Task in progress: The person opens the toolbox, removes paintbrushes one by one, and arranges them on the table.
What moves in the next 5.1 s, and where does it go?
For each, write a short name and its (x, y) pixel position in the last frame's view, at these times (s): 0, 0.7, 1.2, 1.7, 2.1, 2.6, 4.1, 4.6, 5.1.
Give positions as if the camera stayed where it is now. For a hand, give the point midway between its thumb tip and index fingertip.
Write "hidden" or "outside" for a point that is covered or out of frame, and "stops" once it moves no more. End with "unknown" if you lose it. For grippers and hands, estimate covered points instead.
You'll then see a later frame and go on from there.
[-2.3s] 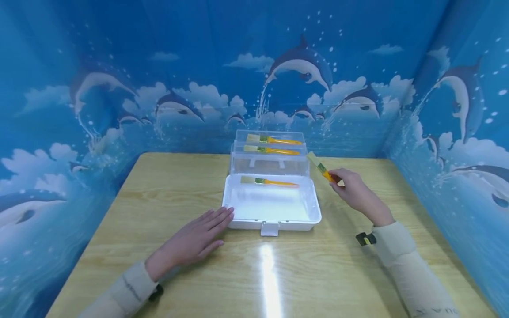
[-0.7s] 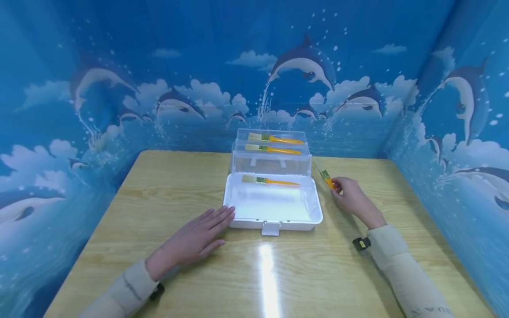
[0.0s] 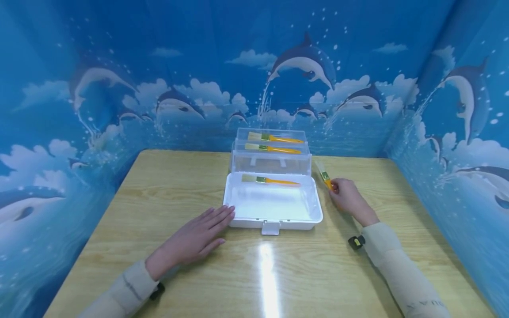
orange-handled paintbrush: (328, 184) (332, 189) (331, 191) (329, 190) (328, 190) (330, 199) stops
right hand: (329, 187) (330, 196) (330, 197) (329, 197) (328, 196) (328, 196) (322, 174) (307, 175) (293, 173)

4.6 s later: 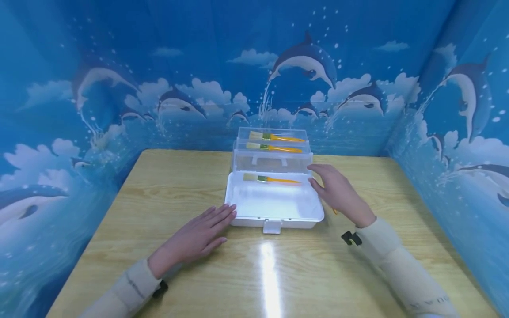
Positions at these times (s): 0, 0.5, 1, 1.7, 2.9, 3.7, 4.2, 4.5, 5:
orange-handled paintbrush: (271, 179) (271, 179) (271, 179) (271, 179) (272, 175) (275, 168) (277, 165) (281, 162) (286, 165)
right hand: (308, 174) (294, 172) (287, 175) (281, 179) (278, 180) (279, 175) (282, 172) (286, 169) (289, 171)

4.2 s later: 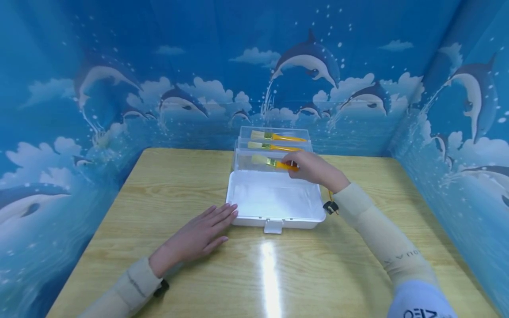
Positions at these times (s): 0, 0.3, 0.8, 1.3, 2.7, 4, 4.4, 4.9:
orange-handled paintbrush: (279, 164) (282, 162) (288, 165) (291, 166) (307, 163) (329, 161) (336, 165) (339, 168)
right hand: (283, 172) (287, 169) (291, 171) (295, 173) (309, 168) (330, 167) (336, 171) (341, 175)

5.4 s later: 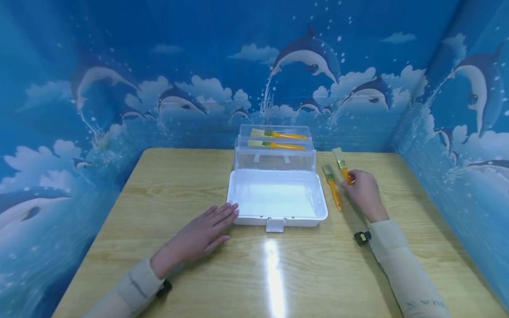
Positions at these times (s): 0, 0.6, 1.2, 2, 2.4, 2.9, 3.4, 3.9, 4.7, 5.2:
orange-handled paintbrush: (345, 172) (348, 183) (348, 184) (347, 186) (347, 186) (346, 187) (346, 186) (343, 180) stops
right hand: (347, 178) (348, 189) (349, 191) (349, 195) (348, 195) (348, 195) (348, 195) (345, 189) (329, 180) (312, 179)

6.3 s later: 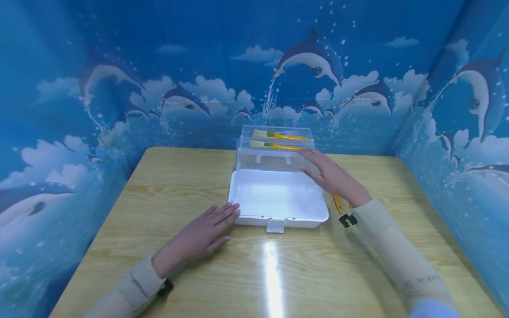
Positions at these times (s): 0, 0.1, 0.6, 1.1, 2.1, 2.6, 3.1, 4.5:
right hand: (298, 160) (297, 158) (292, 150) (290, 147) (284, 149) (284, 148) (285, 146) (287, 142)

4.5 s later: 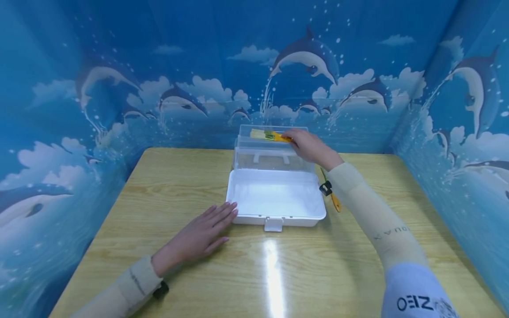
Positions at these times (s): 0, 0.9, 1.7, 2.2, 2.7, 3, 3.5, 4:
orange-handled paintbrush: (278, 138) (288, 140) (301, 145) (311, 148) (319, 155) (325, 159) (336, 162) (343, 167)
right hand: (284, 141) (295, 143) (309, 148) (318, 153) (327, 161) (332, 166) (340, 169) (347, 174)

